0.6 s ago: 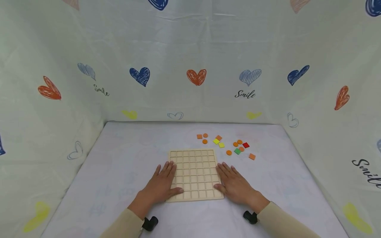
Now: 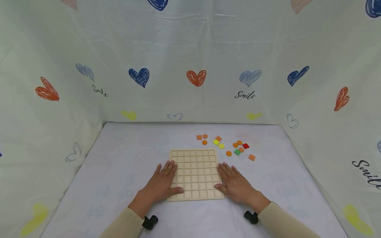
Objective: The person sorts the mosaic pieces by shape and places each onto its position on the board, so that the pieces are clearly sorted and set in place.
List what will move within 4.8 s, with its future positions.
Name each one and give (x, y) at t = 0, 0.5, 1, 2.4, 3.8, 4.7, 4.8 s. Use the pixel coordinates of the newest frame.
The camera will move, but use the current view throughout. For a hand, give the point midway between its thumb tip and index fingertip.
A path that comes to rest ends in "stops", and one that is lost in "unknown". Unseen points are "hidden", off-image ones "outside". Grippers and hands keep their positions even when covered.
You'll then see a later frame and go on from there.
orange square tile: (252, 157) (252, 157) (252, 157) (252, 158) (242, 150) (221, 147) (216, 147)

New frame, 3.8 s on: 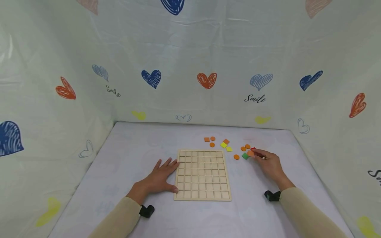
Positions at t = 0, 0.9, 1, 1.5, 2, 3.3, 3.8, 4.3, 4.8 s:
orange square tile: (251, 153) (229, 149) (224, 150) (200, 154) (186, 160) (182, 165) stops
right hand: (253, 154) (230, 151) (225, 151) (200, 155) (185, 161) (181, 166) (180, 166) (180, 165) (186, 160)

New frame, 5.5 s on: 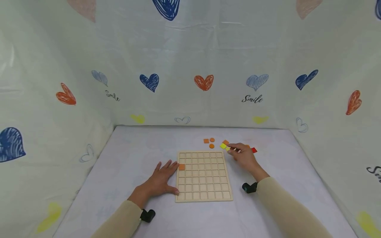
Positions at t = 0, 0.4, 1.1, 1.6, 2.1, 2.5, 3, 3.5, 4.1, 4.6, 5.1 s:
red square tile: (254, 150) (254, 150) (254, 150) (253, 151) (253, 151) (254, 148) (249, 144) (240, 144) (230, 144) (220, 144) (210, 148)
right hand: (227, 149) (249, 144) (255, 150) (256, 152) (255, 153) (256, 150) (251, 145) (241, 145) (231, 145) (221, 146) (210, 150)

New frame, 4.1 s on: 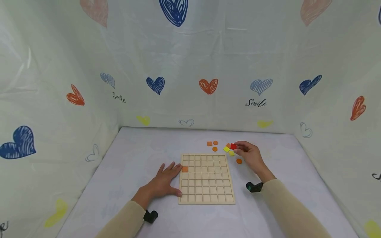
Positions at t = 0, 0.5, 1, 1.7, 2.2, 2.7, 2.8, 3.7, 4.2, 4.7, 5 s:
red square tile: (233, 147) (224, 147) (213, 150) (203, 157) (199, 159) (195, 162) (193, 164) (192, 169) stops
right hand: (234, 148) (225, 149) (214, 152) (202, 159) (198, 161) (193, 164) (192, 165) (190, 170) (190, 170) (190, 170) (193, 167)

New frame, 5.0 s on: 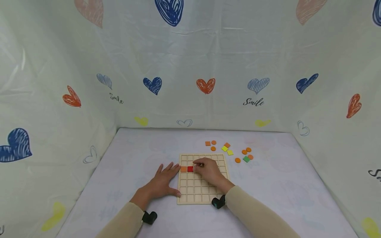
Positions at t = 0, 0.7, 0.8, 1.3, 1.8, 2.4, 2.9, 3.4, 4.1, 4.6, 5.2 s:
green square tile: (246, 159) (246, 159) (246, 159) (246, 159) (246, 159) (244, 162) (245, 163) (247, 158) (238, 154) (229, 151) (215, 152)
right hand: (192, 167) (223, 153) (229, 153) (246, 157) (245, 160) (246, 163) (246, 164) (248, 160) (240, 155) (230, 152) (216, 153)

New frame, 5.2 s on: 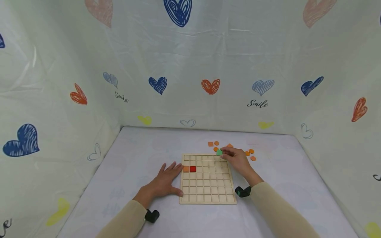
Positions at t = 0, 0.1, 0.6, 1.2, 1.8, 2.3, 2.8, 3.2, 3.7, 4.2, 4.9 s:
green square tile: (219, 153) (217, 153) (210, 155) (204, 160) (200, 167) stops
right hand: (220, 154) (218, 154) (210, 156) (204, 162) (199, 169) (199, 170) (198, 171) (198, 171) (198, 171) (198, 170) (220, 153)

